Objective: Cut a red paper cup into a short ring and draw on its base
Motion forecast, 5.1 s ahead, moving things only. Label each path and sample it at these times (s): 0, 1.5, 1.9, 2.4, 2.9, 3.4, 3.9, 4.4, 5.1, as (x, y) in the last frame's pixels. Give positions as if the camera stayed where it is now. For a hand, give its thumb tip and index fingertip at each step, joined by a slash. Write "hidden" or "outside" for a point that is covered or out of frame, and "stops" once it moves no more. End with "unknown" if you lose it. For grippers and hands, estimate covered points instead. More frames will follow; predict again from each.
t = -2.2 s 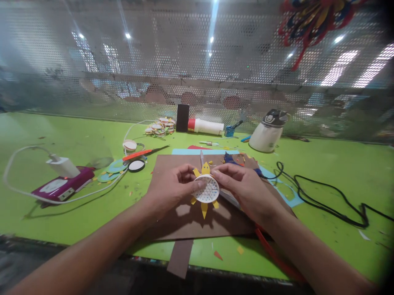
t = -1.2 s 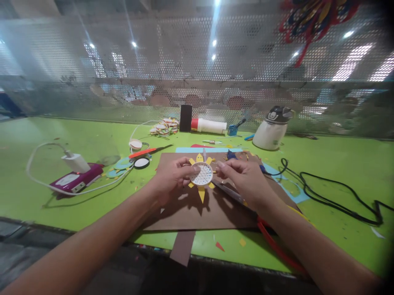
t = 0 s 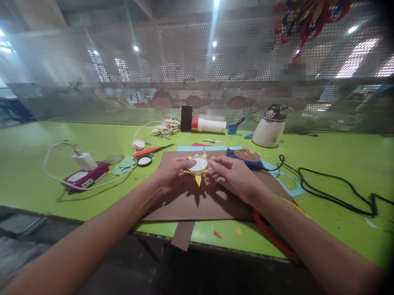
left hand: (198, 163)/(202, 161) (198, 162)/(206, 159) (199, 156)/(207, 161) (199, 157)/(207, 158) (201, 158)/(205, 167) (200, 157)/(206, 169) (202, 159)/(206, 167) (201, 159)/(206, 164) (200, 157)/(206, 163)
right hand: (207, 162)/(207, 165) (211, 162)/(211, 156) (209, 161)/(205, 154) (209, 167)/(209, 168) (206, 169)/(207, 173) (207, 170)/(208, 175) (206, 170)/(208, 178) (204, 170)/(207, 175) (205, 171)/(206, 176)

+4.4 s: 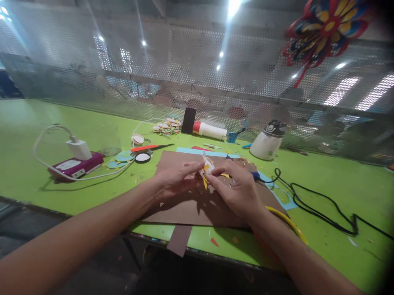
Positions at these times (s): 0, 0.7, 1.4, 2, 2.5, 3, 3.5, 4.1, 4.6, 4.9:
left hand: (206, 163)/(210, 169) (206, 161)/(210, 167) (206, 163)/(210, 170) (205, 163)/(213, 162) (202, 167)/(210, 160) (208, 168)/(211, 169) (211, 164)/(213, 163) (211, 169)/(210, 167) (210, 171)/(211, 164) (208, 171)/(208, 165)
right hand: (209, 175)/(211, 180) (210, 175)/(210, 180) (208, 177)/(211, 184) (217, 162)/(215, 163) (217, 170)/(217, 155) (216, 170)/(217, 154) (219, 167)/(219, 154) (217, 168)/(215, 162) (214, 174)/(211, 166) (220, 168)/(220, 159)

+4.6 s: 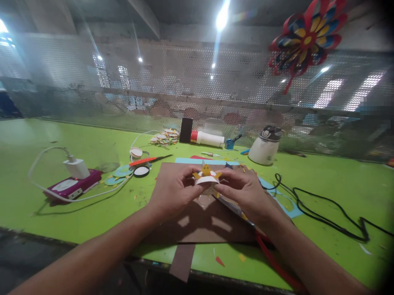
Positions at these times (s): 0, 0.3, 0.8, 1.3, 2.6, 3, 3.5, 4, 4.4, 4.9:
white paper cup ring turtle with yellow limbs: (207, 181) (205, 182) (213, 199) (214, 201) (208, 184) stops
left hand: (210, 184)/(210, 176) (208, 183)/(207, 176) (221, 198)/(220, 193) (222, 196)/(222, 193) (212, 186)/(210, 181) (211, 185)/(211, 181) (210, 186)/(212, 180) (208, 189)/(209, 182) stops
right hand: (213, 187)/(210, 178) (219, 180)/(218, 171) (218, 178)/(219, 183) (218, 180)/(220, 183) (218, 184)/(213, 182) (216, 183)/(211, 181) (219, 185)/(211, 185) (220, 185)/(211, 186) (218, 186)/(211, 186) (218, 187)/(210, 184)

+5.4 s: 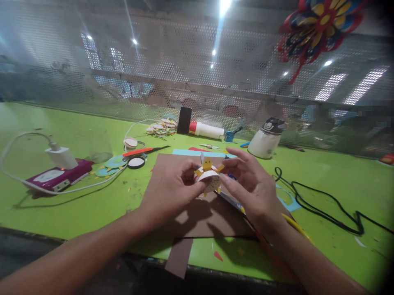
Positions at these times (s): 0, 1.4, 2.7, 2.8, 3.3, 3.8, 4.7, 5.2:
white paper cup ring turtle with yellow limbs: (209, 179) (215, 183) (214, 178) (215, 178) (215, 182) (215, 181) (218, 189) (219, 191)
left hand: (209, 180)/(206, 176) (215, 182)/(217, 174) (219, 189)/(217, 178) (218, 190)/(215, 181) (214, 191)/(215, 181) (218, 182)/(217, 182) (213, 187)/(217, 178) (213, 190)/(214, 187)
right hand: (223, 177)/(227, 150) (222, 180)/(221, 162) (223, 181)/(220, 163) (223, 183)/(221, 164) (221, 187)/(221, 167) (220, 181)/(218, 163) (218, 183)/(215, 162) (217, 181)/(215, 162)

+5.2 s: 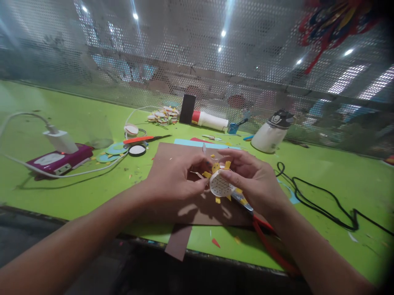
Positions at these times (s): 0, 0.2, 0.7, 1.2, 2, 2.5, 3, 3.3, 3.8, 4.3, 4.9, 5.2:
white paper cup ring turtle with yellow limbs: (221, 183) (220, 182) (219, 183) (220, 184) (220, 185) (220, 183) (218, 176) (220, 174) (218, 176) (216, 180) (211, 176) (209, 175)
left hand: (215, 181)/(217, 178) (214, 180)/(216, 177) (214, 180)/(214, 176) (214, 182)/(216, 175) (212, 183)/(216, 177) (215, 181)/(213, 175) (218, 178)/(217, 166) (216, 177)/(212, 161) (217, 172)/(210, 161) (222, 175)/(211, 162) (212, 167)/(207, 158) (211, 166)/(208, 159)
right hand: (220, 173)/(218, 153) (220, 172)/(218, 154) (218, 173)/(217, 156) (216, 173)/(215, 159) (217, 170)/(215, 162) (218, 171)/(215, 161) (219, 173)/(220, 159) (229, 164)/(224, 152) (241, 152)/(220, 157) (229, 157)/(222, 155) (232, 153)/(219, 167) (231, 156)/(219, 167)

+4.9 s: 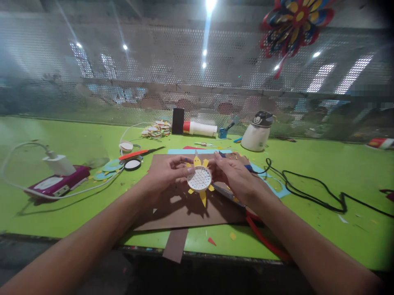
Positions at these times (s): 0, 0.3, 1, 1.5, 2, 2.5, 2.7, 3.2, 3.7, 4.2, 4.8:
white paper cup ring turtle with yellow limbs: (199, 178) (197, 177) (200, 171) (202, 166) (200, 169) (198, 167) (197, 166) (197, 167) (197, 166) (196, 163) (194, 159)
left hand: (199, 169)/(196, 162) (198, 169)/(197, 163) (199, 166)/(200, 163) (199, 172)/(196, 152) (192, 159)/(199, 161) (196, 166)/(202, 161) (196, 166)/(201, 161) (197, 165)/(203, 162) (195, 166)/(202, 161) (194, 165)/(199, 157) (192, 164)/(196, 153)
right hand: (213, 154)/(206, 169) (212, 157)/(207, 169) (206, 164)/(204, 162) (207, 163)/(205, 160) (207, 164)/(205, 158) (204, 164)/(202, 156) (202, 171)/(203, 152) (202, 172)/(202, 152) (203, 167)/(202, 154) (204, 172)/(203, 149) (213, 166)/(208, 142)

